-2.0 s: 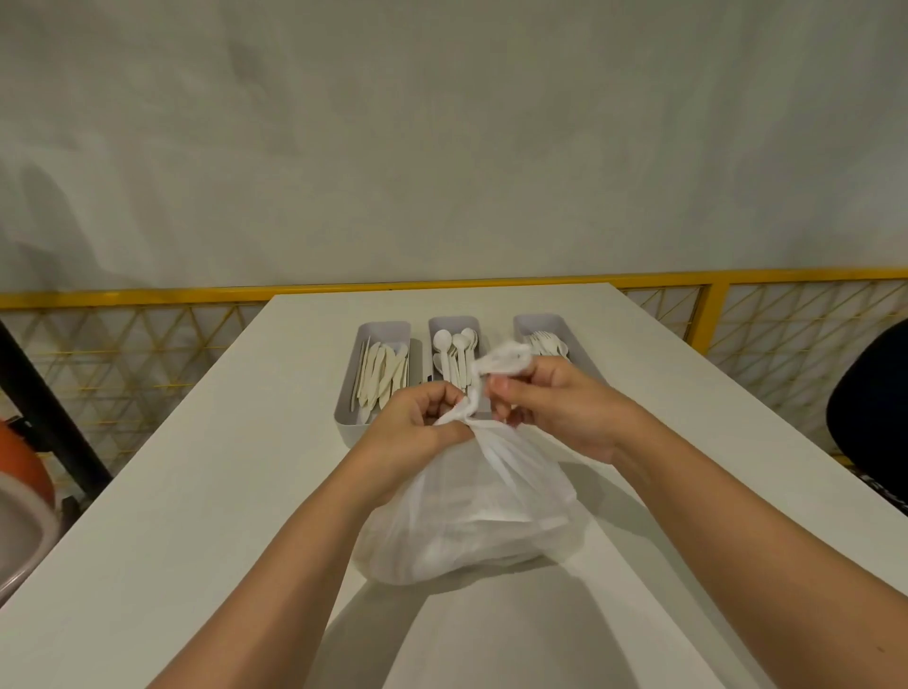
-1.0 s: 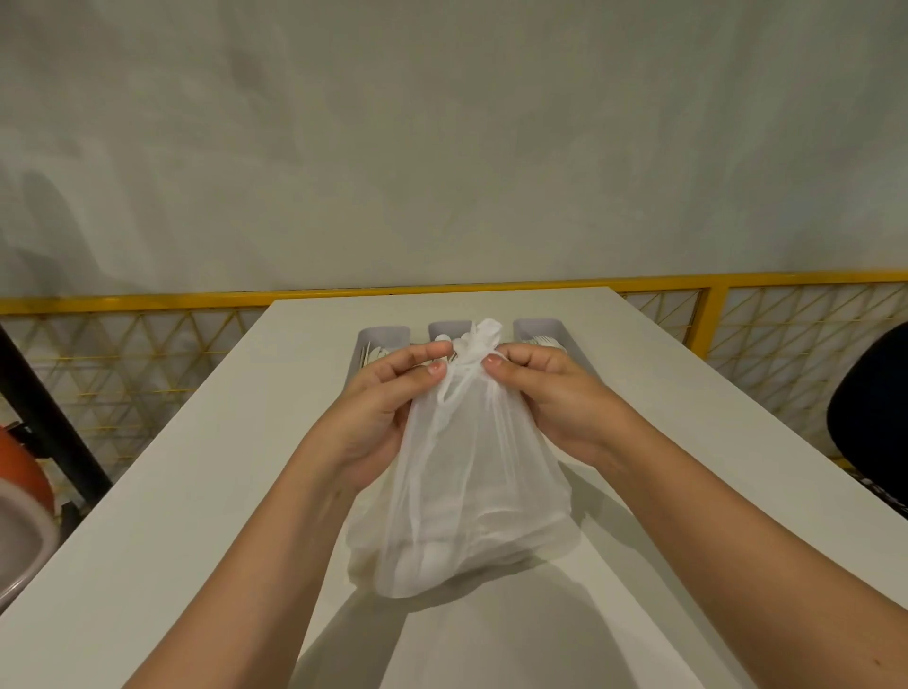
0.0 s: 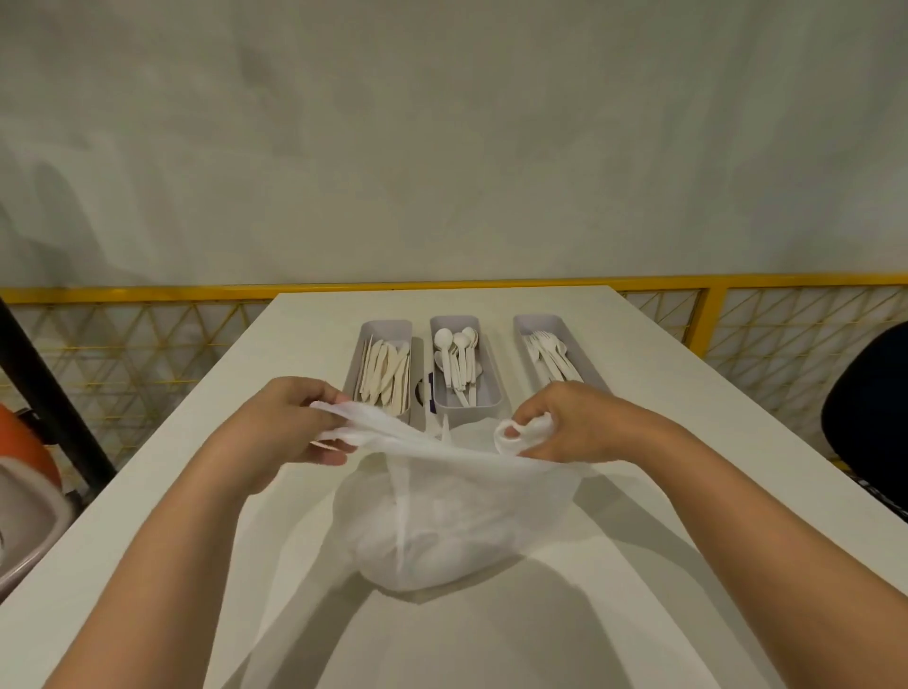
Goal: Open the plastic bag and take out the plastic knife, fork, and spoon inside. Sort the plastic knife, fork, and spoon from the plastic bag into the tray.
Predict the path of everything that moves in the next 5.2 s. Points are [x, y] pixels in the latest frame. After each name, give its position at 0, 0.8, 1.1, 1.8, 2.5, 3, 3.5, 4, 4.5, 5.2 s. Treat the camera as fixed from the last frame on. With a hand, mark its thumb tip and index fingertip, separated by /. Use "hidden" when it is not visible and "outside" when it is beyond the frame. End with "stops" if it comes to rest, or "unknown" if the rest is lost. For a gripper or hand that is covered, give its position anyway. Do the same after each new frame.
white plastic bag: [447, 504] [431, 494] [432, 483] [471, 483] [472, 519] [470, 508] [467, 510] [467, 519] [467, 522] [484, 458]
bunch of white plastic cutlery: hidden hidden hidden hidden hidden hidden hidden hidden [450, 438] [528, 312]
left hand: [332, 418]/[355, 420] [365, 372]/[379, 384] [339, 387]/[356, 396] [375, 439]/[391, 411] [453, 467]/[455, 430] [439, 487]/[420, 411] [376, 426]/[400, 426] [360, 430]/[385, 434] [358, 427]/[381, 434] [406, 342]/[420, 334]
right hand: [505, 454]/[501, 428] [464, 449]/[537, 443] [532, 397]/[534, 411] [583, 413]/[545, 410] [490, 462]/[476, 440] [473, 432]/[455, 399] [459, 476]/[439, 433] [458, 484]/[451, 453] [453, 459]/[462, 462] [505, 283]/[493, 294]

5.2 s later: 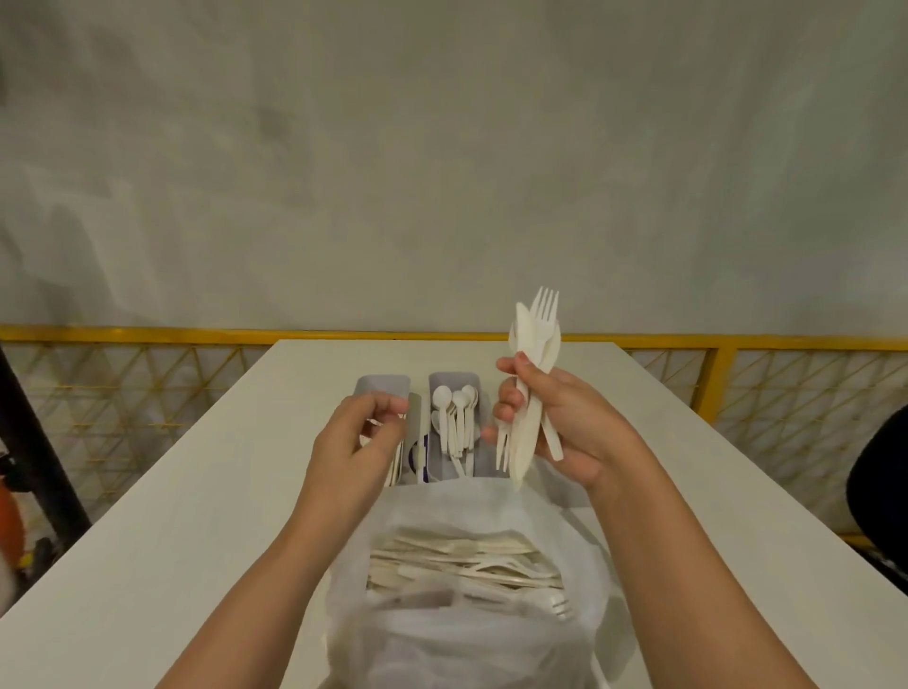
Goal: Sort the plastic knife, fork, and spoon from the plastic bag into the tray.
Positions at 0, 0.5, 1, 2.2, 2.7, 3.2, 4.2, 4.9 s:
bunch of white plastic cutlery: [529, 386] [530, 391] [533, 388] [558, 363] [546, 376] [547, 374] [549, 379] [559, 347]
white plastic knives: hidden hidden [472, 367] [400, 360] [381, 426] hidden hidden hidden
left hand: [397, 414]/[413, 407] [521, 343]/[513, 366] [466, 316]/[468, 324] [416, 337]/[415, 335] [385, 409]/[395, 407] [510, 306]/[526, 346] [522, 315]/[525, 327] [483, 309]/[508, 318]
right hand: [506, 355]/[492, 366] [498, 364]/[474, 371] [508, 363]/[499, 379] [537, 344]/[533, 356] [527, 359]/[517, 366] [535, 344]/[513, 355] [520, 342]/[503, 365] [552, 325]/[543, 351]

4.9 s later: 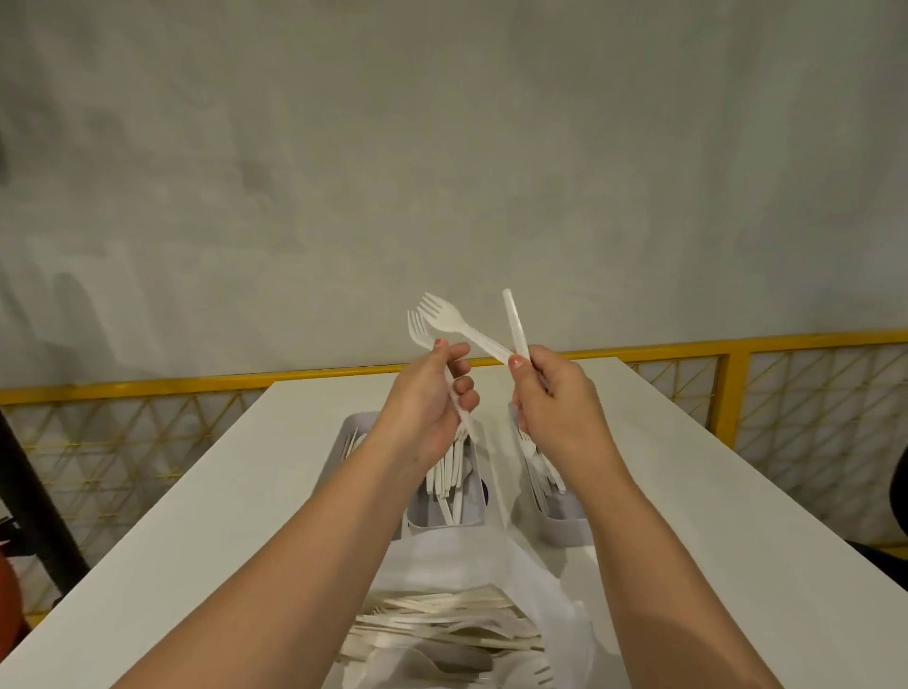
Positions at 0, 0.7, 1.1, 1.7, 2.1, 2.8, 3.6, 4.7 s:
bunch of white plastic cutlery: [525, 376] [545, 401] [615, 384] [634, 395] [618, 389] [547, 453] hidden hidden
white plastic forks: [444, 372] [470, 384] [528, 441] [549, 456] [551, 452] hidden hidden hidden
left hand: [446, 342]/[472, 349] [478, 377]/[488, 377] [529, 432]/[543, 433] [562, 445]/[551, 442] [521, 455]/[528, 461] [532, 467]/[524, 451] [411, 572]/[434, 564] [390, 615]/[405, 538]
right hand: [515, 354]/[508, 382] [523, 374]/[503, 383] [598, 355]/[580, 359] [632, 375]/[624, 373] [615, 388]/[599, 382] [542, 455]/[534, 454] [417, 652]/[409, 594] [446, 594]/[433, 582]

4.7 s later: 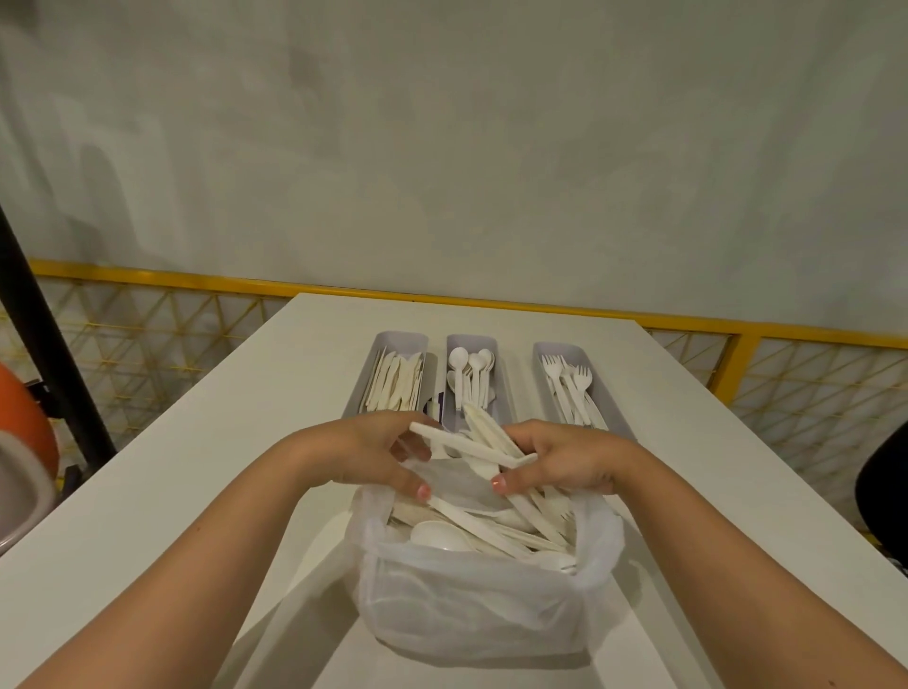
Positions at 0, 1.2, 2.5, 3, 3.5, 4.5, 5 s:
bunch of white plastic knives and forks: [508, 466] [552, 359] [582, 401] [628, 360] [629, 348] [692, 358] [690, 356]
white plastic forks: hidden hidden [552, 306] [534, 276] [558, 367] [561, 395] [574, 397]
left hand: [437, 494]/[448, 438] [542, 311]/[543, 331] [559, 327]/[566, 326] [535, 293]/[530, 298] [575, 305]/[597, 355] [568, 366]/[551, 362] [593, 372]/[578, 358]
right hand: [487, 485]/[478, 474] [532, 329]/[514, 325] [529, 359]/[542, 360] [583, 327]/[590, 330] [586, 311]/[599, 315] [674, 306]/[680, 312] [669, 305]/[677, 315]

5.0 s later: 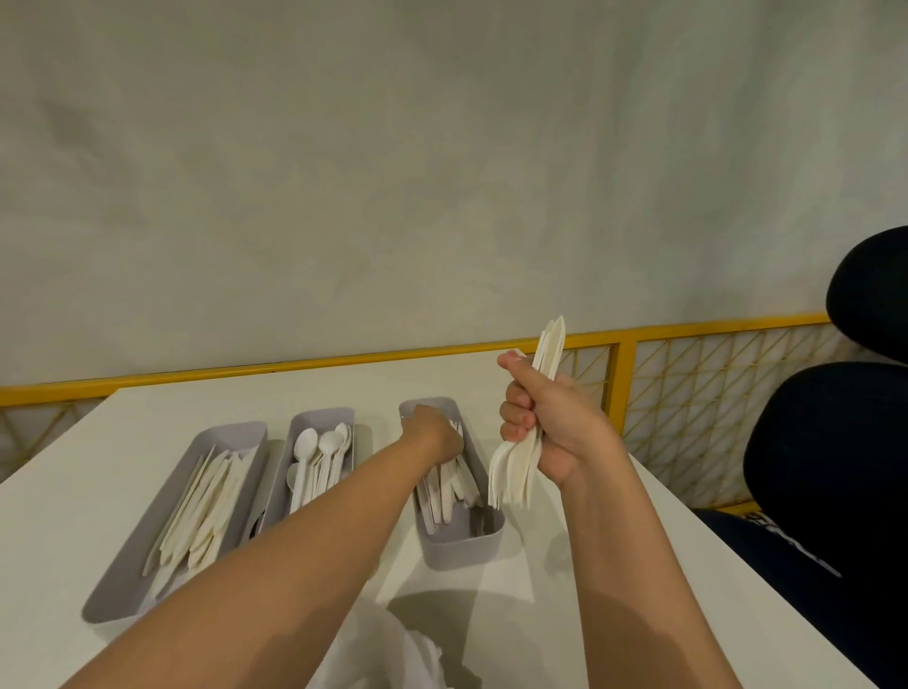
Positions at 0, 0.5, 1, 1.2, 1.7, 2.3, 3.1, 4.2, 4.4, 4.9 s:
bunch of white plastic knives and forks: [531, 412] [469, 438] [406, 462] [399, 450] [372, 440] [381, 398] [361, 389] [303, 393] [291, 394] [288, 410]
white plastic forks: hidden hidden hidden hidden hidden hidden [400, 402] [385, 404] [395, 409] [466, 453]
left hand: [451, 436]/[437, 420] [488, 334]/[450, 346] [389, 407]/[388, 394] [386, 417]/[385, 404] [356, 440]/[334, 458] [382, 427]/[401, 457] [365, 405]/[393, 422] [325, 414]/[346, 414] [314, 410]/[336, 417] [294, 417]/[326, 429]
right hand: [498, 355]/[507, 366] [412, 403]/[411, 381] [349, 451]/[359, 377] [351, 455]/[351, 380] [356, 461]/[345, 360] [346, 404]/[339, 418] [369, 383]/[349, 389] [380, 403]/[356, 409] [372, 391]/[359, 412] [461, 455]/[451, 463]

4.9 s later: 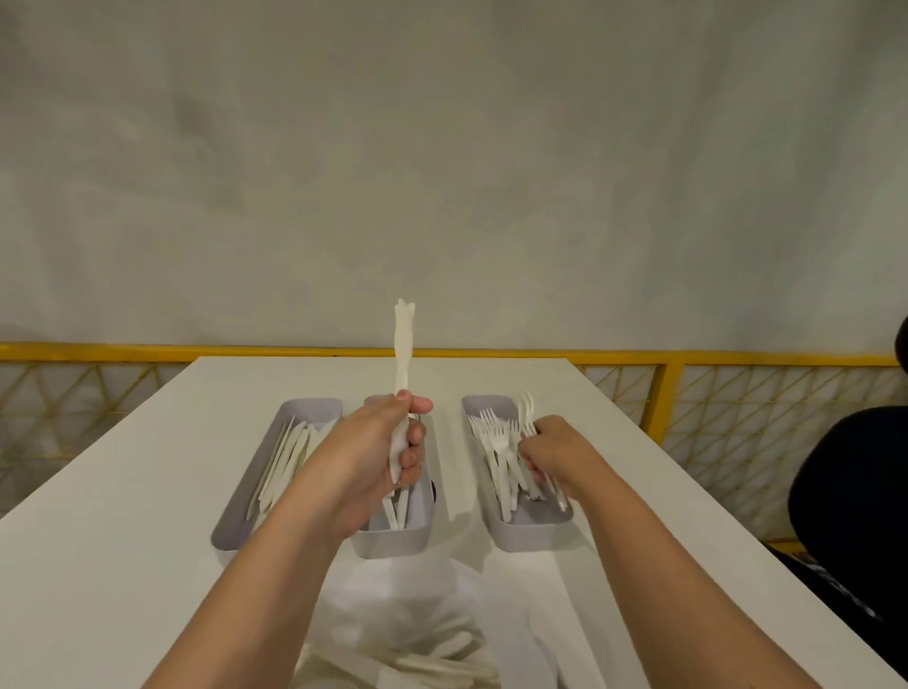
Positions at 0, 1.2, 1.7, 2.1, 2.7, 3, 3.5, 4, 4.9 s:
bunch of white plastic knives and forks: [402, 386] [382, 403] [324, 450] [288, 463] hidden hidden hidden hidden hidden
bunch of white plastic cutlery with spoon: hidden hidden hidden hidden hidden hidden hidden outside [429, 471]
left hand: [406, 393]/[432, 407] [391, 404]/[414, 431] [241, 469]/[235, 454] [234, 491]/[241, 476] [237, 478]/[241, 463] [294, 442]/[299, 426] [343, 427]/[350, 416] [329, 419]/[330, 408] [331, 412]/[353, 410]
right hand: [533, 449]/[525, 454] [373, 389]/[372, 409] [316, 436]/[319, 441] [294, 453]/[288, 463] [285, 484]/[290, 489] [346, 641]/[346, 613] outside/[354, 679] outside/[383, 681] [409, 476]/[390, 445]

